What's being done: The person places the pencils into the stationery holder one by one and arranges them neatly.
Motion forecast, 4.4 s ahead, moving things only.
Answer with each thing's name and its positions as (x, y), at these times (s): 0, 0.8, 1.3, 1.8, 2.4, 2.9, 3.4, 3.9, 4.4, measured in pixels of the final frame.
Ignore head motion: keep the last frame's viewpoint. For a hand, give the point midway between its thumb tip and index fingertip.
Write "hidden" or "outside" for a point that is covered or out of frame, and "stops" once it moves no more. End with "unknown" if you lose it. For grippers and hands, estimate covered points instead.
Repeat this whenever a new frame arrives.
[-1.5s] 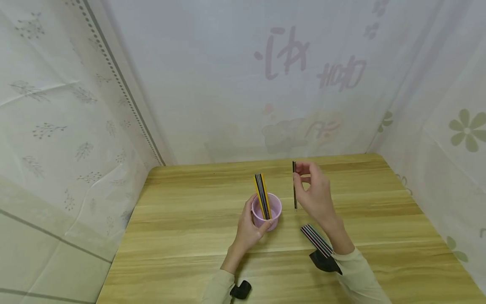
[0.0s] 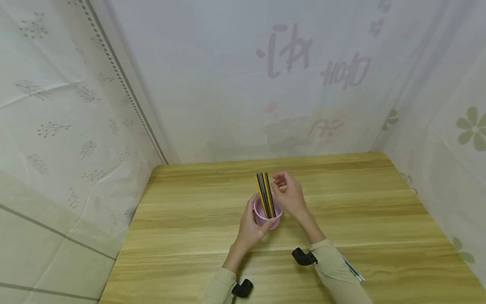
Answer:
teal pencil: hidden hidden hidden hidden hidden (335, 247) (329, 235) (320, 213) (314, 204)
right hand: (269, 183) (294, 196) (305, 213) (310, 225) (316, 236) (317, 237) (316, 224) (309, 205) (306, 193)

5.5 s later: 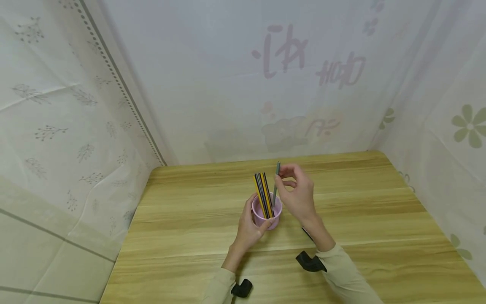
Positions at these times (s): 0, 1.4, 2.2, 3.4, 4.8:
teal pencil: (276, 186) (258, 196) stops
right hand: (272, 175) (265, 194) (287, 201) (304, 227) (311, 224)

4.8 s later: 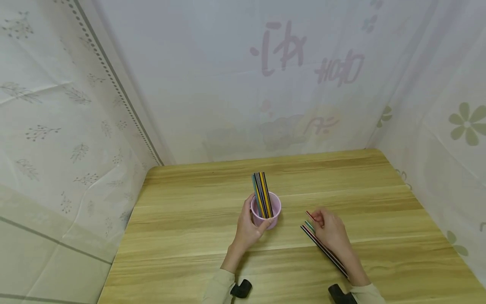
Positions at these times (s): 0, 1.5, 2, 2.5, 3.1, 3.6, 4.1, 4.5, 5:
red pencil: (324, 233) (290, 188) (270, 192) (261, 195) (253, 197) stops
right hand: (310, 222) (288, 181) (268, 180) (254, 186) (254, 192) (277, 195) (292, 202) (300, 209) (306, 219)

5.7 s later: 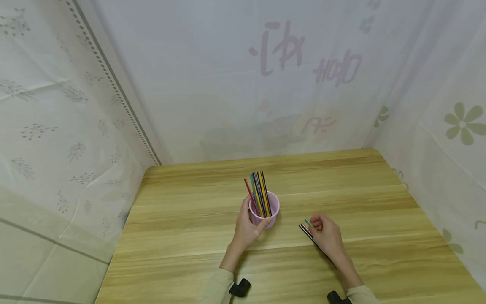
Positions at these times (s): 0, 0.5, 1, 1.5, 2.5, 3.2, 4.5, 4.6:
teal pencil: (328, 246) (321, 233) (310, 211) (301, 196) (279, 187) (273, 193) (269, 194) (269, 194)
right hand: (307, 227) (305, 219) (300, 204) (295, 192) (278, 175) (267, 180) (290, 203) (292, 204)

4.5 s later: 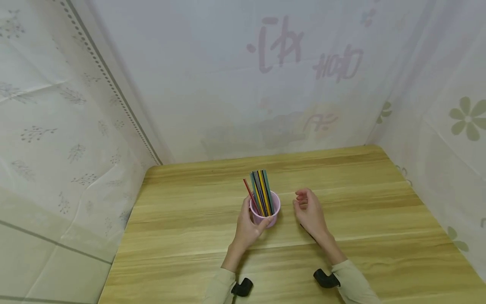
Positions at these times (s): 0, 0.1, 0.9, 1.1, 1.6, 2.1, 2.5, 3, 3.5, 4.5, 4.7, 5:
red pencil: hidden hidden hidden hidden (326, 245) (316, 227) (305, 203) (294, 185) (287, 183) (266, 192) (264, 193) (261, 192)
right hand: (291, 200) (293, 201) (302, 222) (303, 227) (302, 227) (300, 213) (294, 197) (288, 181) (282, 170) (259, 174) (257, 177) (257, 180)

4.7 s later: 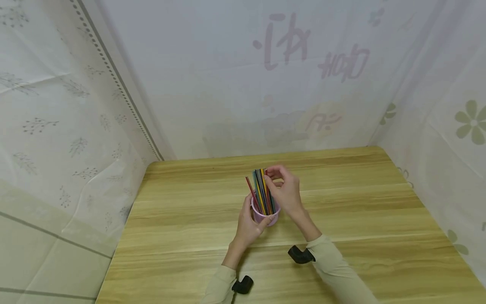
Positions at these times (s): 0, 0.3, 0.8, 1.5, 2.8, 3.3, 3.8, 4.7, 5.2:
black and silver striped pencil: (328, 250) (328, 250) (328, 250) (328, 250) (328, 250) (328, 243) (315, 219) (285, 176) (274, 193)
right hand: (260, 175) (260, 179) (272, 185) (288, 195) (301, 224) (303, 221) (299, 196) (282, 157) (268, 173)

